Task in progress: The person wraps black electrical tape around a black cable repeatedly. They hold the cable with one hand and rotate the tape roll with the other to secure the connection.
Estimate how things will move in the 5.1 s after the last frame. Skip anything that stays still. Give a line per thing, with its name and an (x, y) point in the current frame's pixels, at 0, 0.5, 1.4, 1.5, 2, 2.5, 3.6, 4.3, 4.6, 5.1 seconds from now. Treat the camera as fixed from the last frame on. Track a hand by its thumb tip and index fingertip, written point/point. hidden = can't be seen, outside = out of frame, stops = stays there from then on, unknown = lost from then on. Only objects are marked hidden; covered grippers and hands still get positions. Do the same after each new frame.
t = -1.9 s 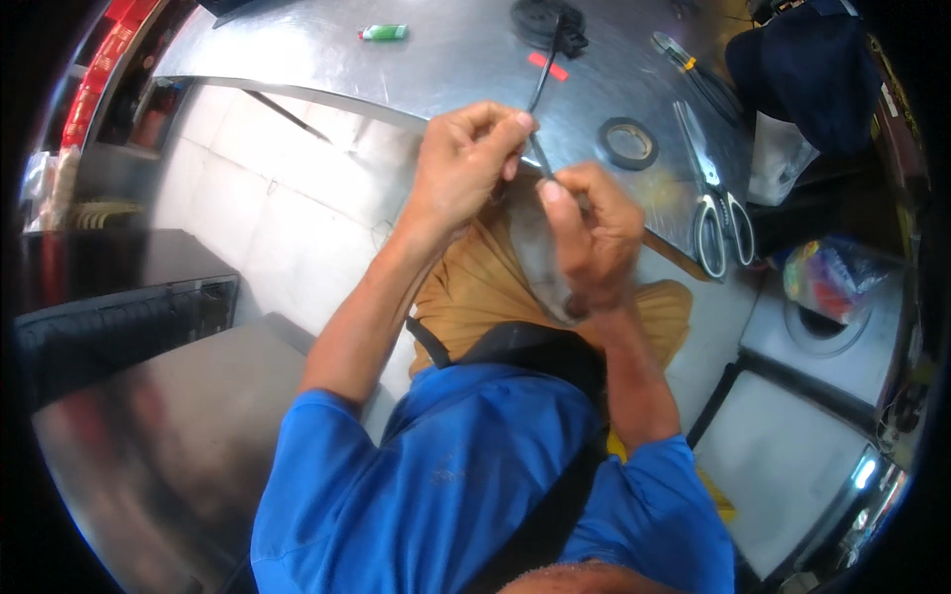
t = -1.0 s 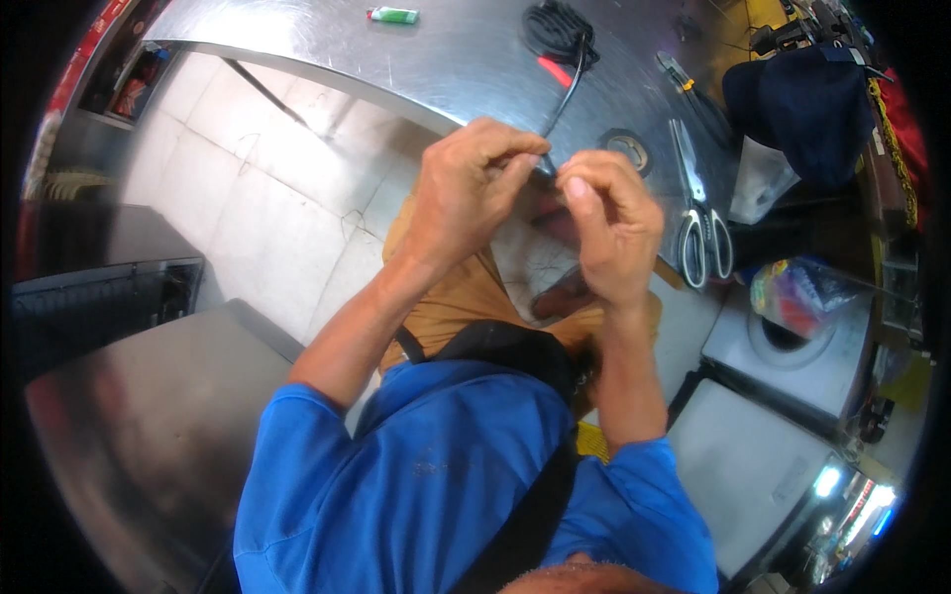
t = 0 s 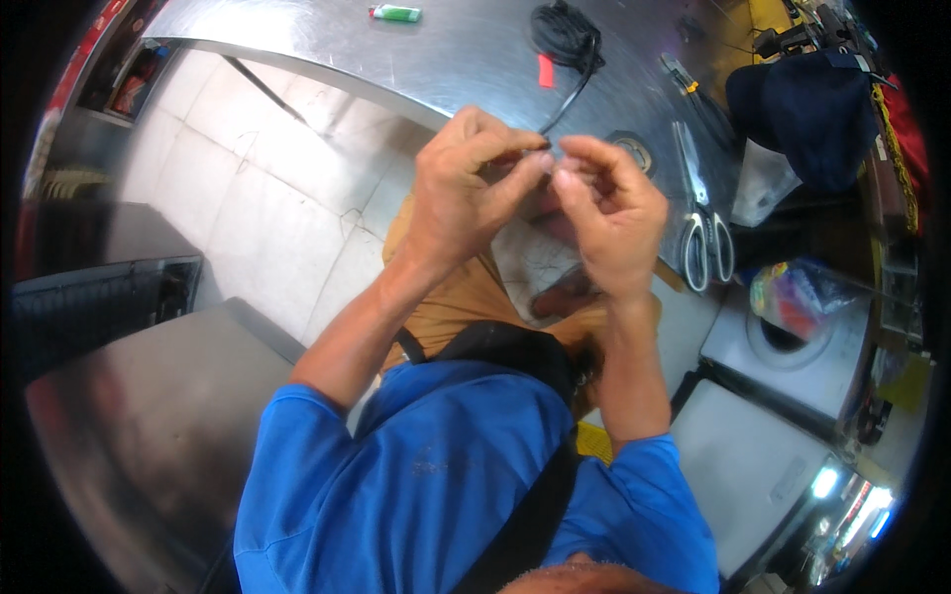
left hand: (534, 160)/(537, 141) (527, 151)/(524, 121) (547, 159)/(549, 157) (547, 158)/(550, 154) (530, 167)/(533, 160) (534, 168)/(534, 167) (552, 156)/(544, 166) (566, 152)/(563, 164) (566, 147)/(563, 159) (586, 179)/(579, 158)
right hand: (556, 174)/(557, 148) (535, 144)/(535, 126) (557, 185)/(553, 163) (556, 184)/(553, 164) (569, 177)/(554, 171) (550, 186)/(537, 187) (511, 258)/(517, 260) (603, 198)/(580, 193) (593, 198)/(583, 198) (592, 190)/(588, 191)

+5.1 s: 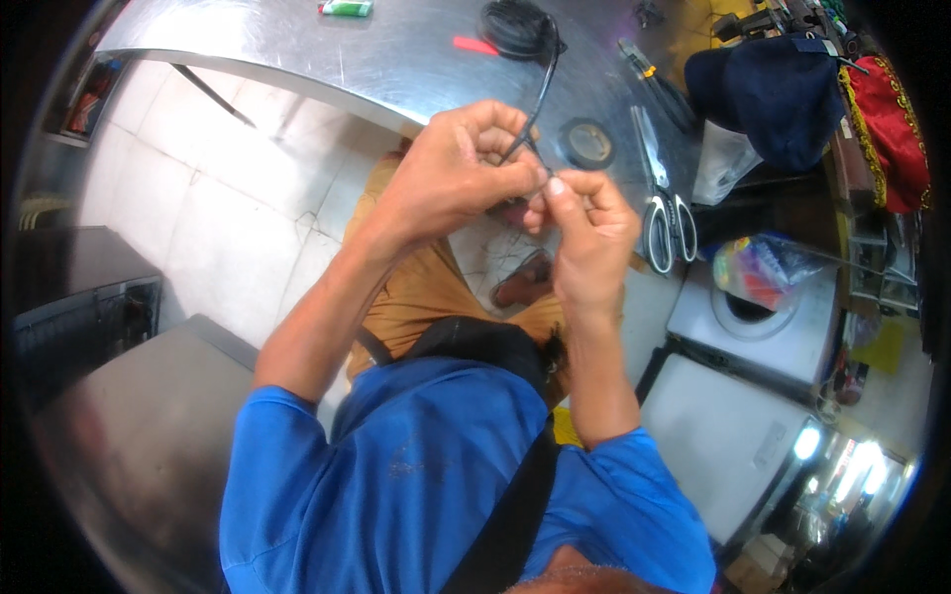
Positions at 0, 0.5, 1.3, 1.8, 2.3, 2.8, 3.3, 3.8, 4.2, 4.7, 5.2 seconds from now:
left hand: (546, 169)/(537, 147) (530, 165)/(528, 148) (517, 170)/(509, 129) (521, 169)/(515, 118) (524, 173)/(517, 107) (532, 176)/(538, 97) (523, 159)/(514, 92) (506, 162)/(497, 88) (520, 158)/(519, 98) (515, 148)/(522, 125) (482, 147)/(484, 126)
right hand: (552, 179)/(548, 181) (543, 180)/(538, 184) (540, 179)/(547, 162) (537, 174)/(537, 177) (545, 169)/(539, 164) (546, 164)/(541, 166) (526, 168)/(526, 164) (522, 174)/(523, 170) (547, 164)/(537, 166) (528, 171)/(522, 169) (555, 190)/(540, 185)

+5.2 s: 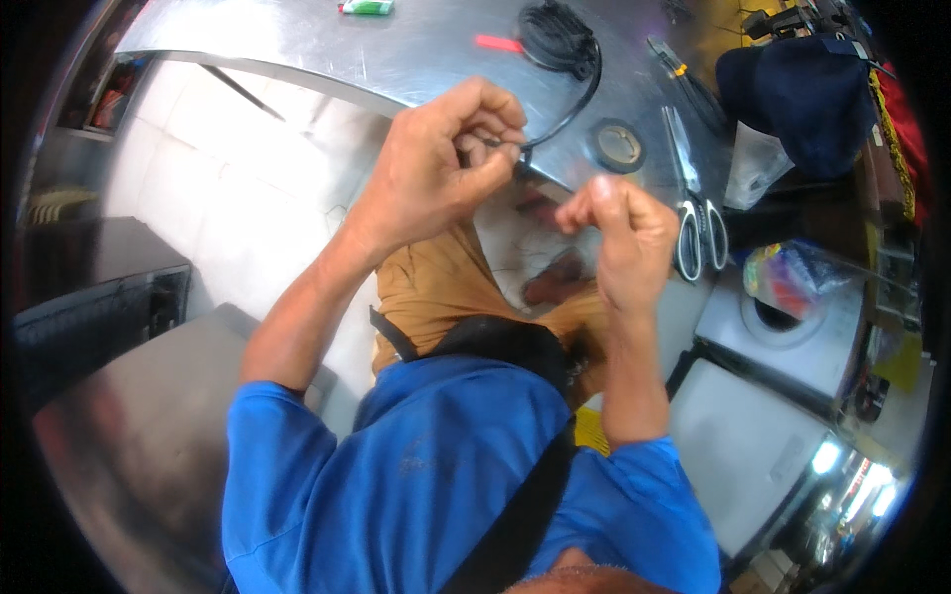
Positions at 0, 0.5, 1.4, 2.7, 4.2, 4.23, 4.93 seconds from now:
coiled black cable: (562, 45) (562, 54) (560, 54) (556, 53) (564, 72) stops
left hand: (510, 148)/(512, 127) (498, 161)/(502, 137) (493, 156)/(502, 142) (484, 166)/(480, 161) (474, 174)/(472, 176) (474, 175)/(472, 176) (476, 170)/(489, 156)
right hand: (583, 194)/(568, 188) (530, 170)/(522, 174) (532, 165)/(518, 164) (504, 156)/(497, 164) (488, 176)/(488, 176) (487, 177)/(488, 176) (494, 188)/(494, 188)

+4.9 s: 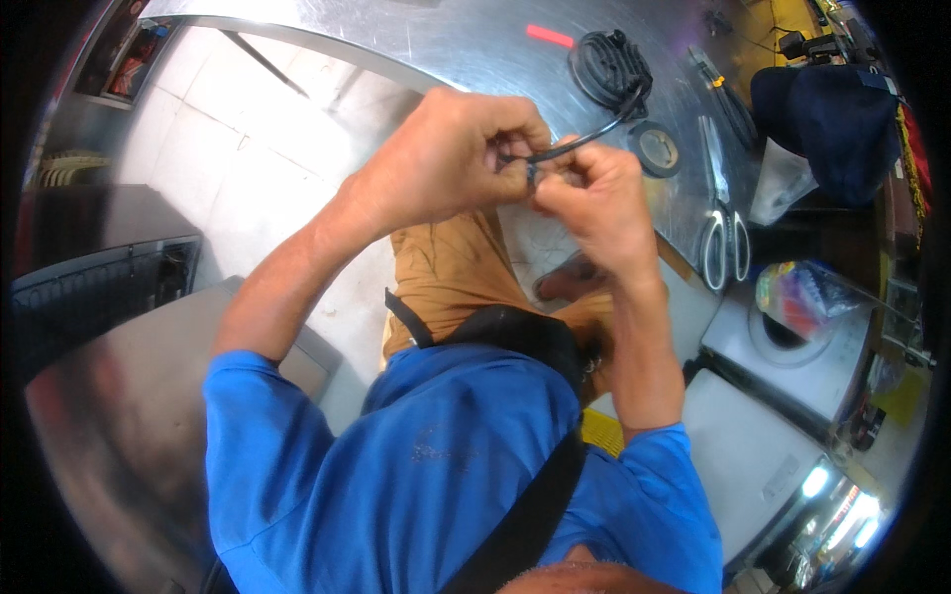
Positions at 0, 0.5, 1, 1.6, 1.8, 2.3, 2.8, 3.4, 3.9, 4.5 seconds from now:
coiled black cable: (612, 76) (613, 59) (619, 70) (618, 78) (621, 77) (629, 65) stops
left hand: (517, 159)/(532, 146) (550, 155)/(561, 120) (558, 158)/(571, 128) (567, 168)/(575, 136) (574, 178)/(584, 147) (566, 190)/(578, 175) (560, 207)/(575, 195) (552, 197)/(558, 190) (552, 214)/(556, 200) (553, 218)/(559, 196)
right hand: (533, 179)/(532, 178) (586, 180)/(566, 163) (607, 240)/(591, 221) (641, 288)/(635, 248) (637, 272)/(627, 242) (604, 246)/(591, 208) (587, 236)/(579, 206) (576, 231)/(573, 203) (597, 229)/(595, 216) (582, 228)/(592, 211)

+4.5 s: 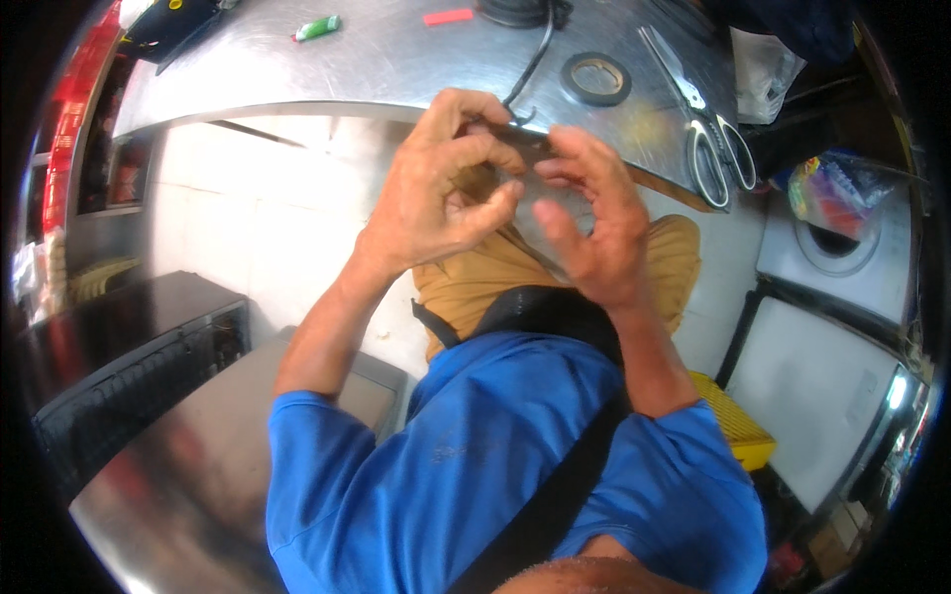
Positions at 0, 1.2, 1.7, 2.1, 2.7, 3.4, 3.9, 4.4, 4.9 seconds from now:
coiled black cable: (525, 15) outside outside outside (517, 0) (515, 1) (517, 0) (568, 19) (566, 19)
left hand: (510, 187)/(509, 164) (497, 113)/(499, 90) (508, 114)/(499, 91) (509, 113)/(507, 97) (518, 120)/(500, 107) (517, 124)/(503, 120) (526, 126)/(528, 107) (520, 119)/(516, 115) (511, 113)/(510, 115)
right hand: (544, 187)/(549, 166) (551, 142)/(544, 144) (582, 145)/(569, 150) (573, 138)/(555, 130) (579, 155)/(557, 142) (584, 159)/(563, 145) (578, 124)/(553, 113) (555, 113)/(529, 102) (536, 127)/(530, 82)

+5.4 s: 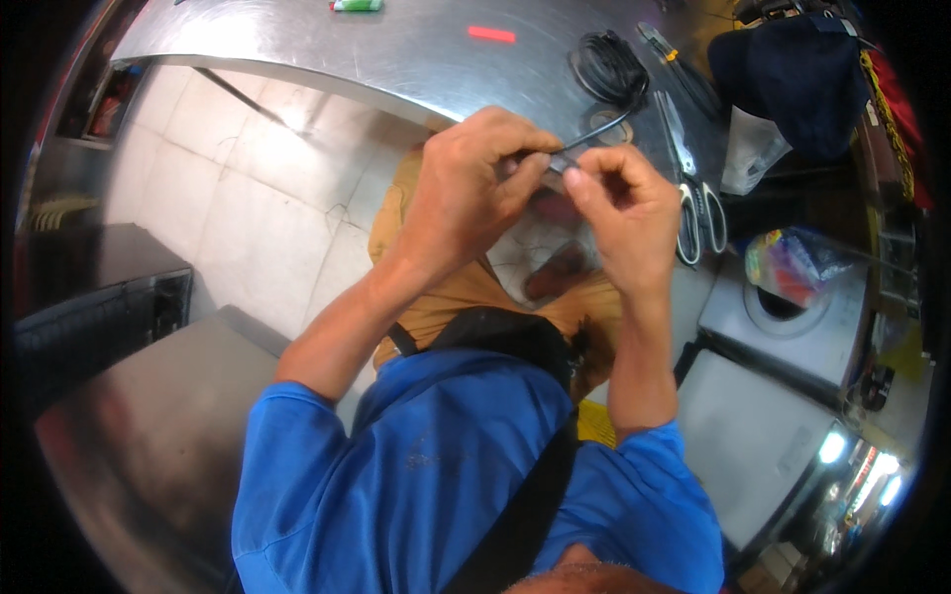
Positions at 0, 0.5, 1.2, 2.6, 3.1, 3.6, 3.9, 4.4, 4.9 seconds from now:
left hand: (538, 162)/(547, 137) (553, 166)/(553, 165) (551, 168)/(559, 162) (533, 167)/(531, 125) (529, 171)/(522, 123) (534, 177)/(528, 121) (533, 177)/(537, 134) (534, 172)/(535, 108) (536, 173)/(537, 103)
right hand: (568, 172)/(572, 168) (579, 209)/(583, 211) (579, 202)/(567, 177) (554, 183)/(544, 184) (566, 180)/(562, 173) (549, 165)/(546, 176) (552, 165)/(545, 180) (556, 159)/(546, 170) (555, 160)/(532, 169)

